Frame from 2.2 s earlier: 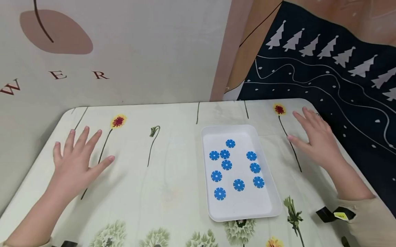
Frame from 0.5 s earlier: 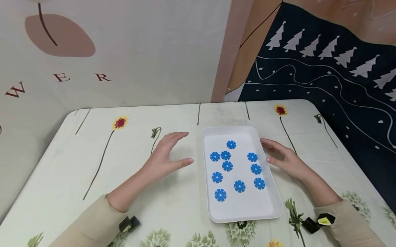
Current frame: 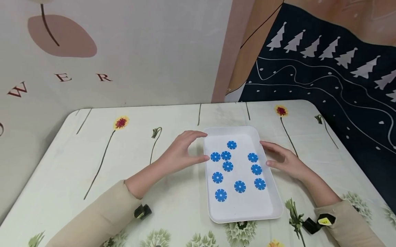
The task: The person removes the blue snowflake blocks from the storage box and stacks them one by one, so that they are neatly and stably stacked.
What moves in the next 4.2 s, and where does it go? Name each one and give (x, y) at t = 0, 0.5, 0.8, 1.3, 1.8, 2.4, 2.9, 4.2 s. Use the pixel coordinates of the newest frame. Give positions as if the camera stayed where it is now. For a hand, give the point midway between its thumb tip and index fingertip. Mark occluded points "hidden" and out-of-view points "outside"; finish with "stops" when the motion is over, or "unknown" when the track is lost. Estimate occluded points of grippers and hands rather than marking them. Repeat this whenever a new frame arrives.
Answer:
left hand: (203, 147) (215, 143) (220, 143) (226, 144) (226, 144) (229, 145) (229, 147) (229, 149)

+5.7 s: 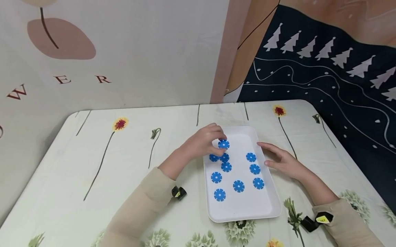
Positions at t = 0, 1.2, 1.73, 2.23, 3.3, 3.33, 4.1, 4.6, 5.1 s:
blue snowflake block: (223, 145) (189, 153) (184, 162) (181, 165) stops
left hand: (221, 146) (186, 156) (179, 164) (177, 168) (180, 167) (181, 166) (201, 156) (216, 156) (221, 157)

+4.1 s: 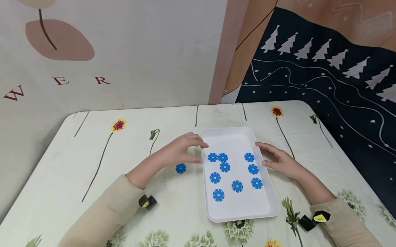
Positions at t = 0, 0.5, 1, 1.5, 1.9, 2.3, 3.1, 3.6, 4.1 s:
blue snowflake block: (223, 158) (223, 158) (223, 158) (223, 158) (224, 158) (223, 157) (222, 151) (209, 149) (196, 152)
left hand: (200, 156) (215, 156) (219, 158) (220, 159) (219, 160) (219, 159) (218, 153) (205, 151) (191, 155)

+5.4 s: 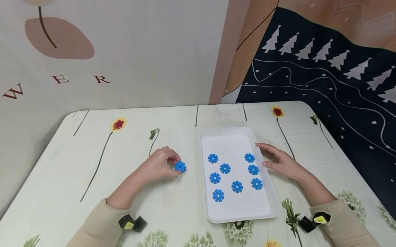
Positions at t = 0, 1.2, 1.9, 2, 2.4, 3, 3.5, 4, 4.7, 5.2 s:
left hand: (174, 169) (174, 170) (174, 171) (174, 171) (174, 170) (175, 167) (193, 156) (218, 165) (223, 172) (222, 173)

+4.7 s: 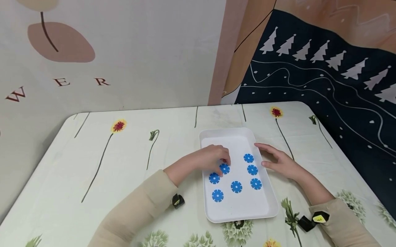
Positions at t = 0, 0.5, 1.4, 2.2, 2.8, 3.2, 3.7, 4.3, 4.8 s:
blue snowflake block: (225, 169) (224, 170) (222, 165) (201, 160) (186, 164) (181, 167) stops
left hand: (222, 172) (221, 173) (219, 167) (197, 163) (183, 167) (178, 169) stops

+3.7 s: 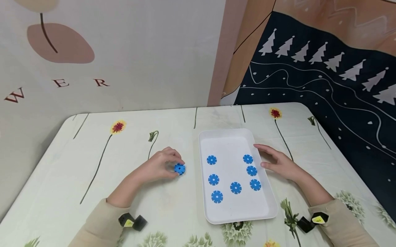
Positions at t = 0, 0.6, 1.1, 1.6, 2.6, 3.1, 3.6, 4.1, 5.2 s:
left hand: (176, 171) (176, 172) (176, 172) (176, 172) (197, 170) (220, 181) (231, 190) (232, 191) (232, 194)

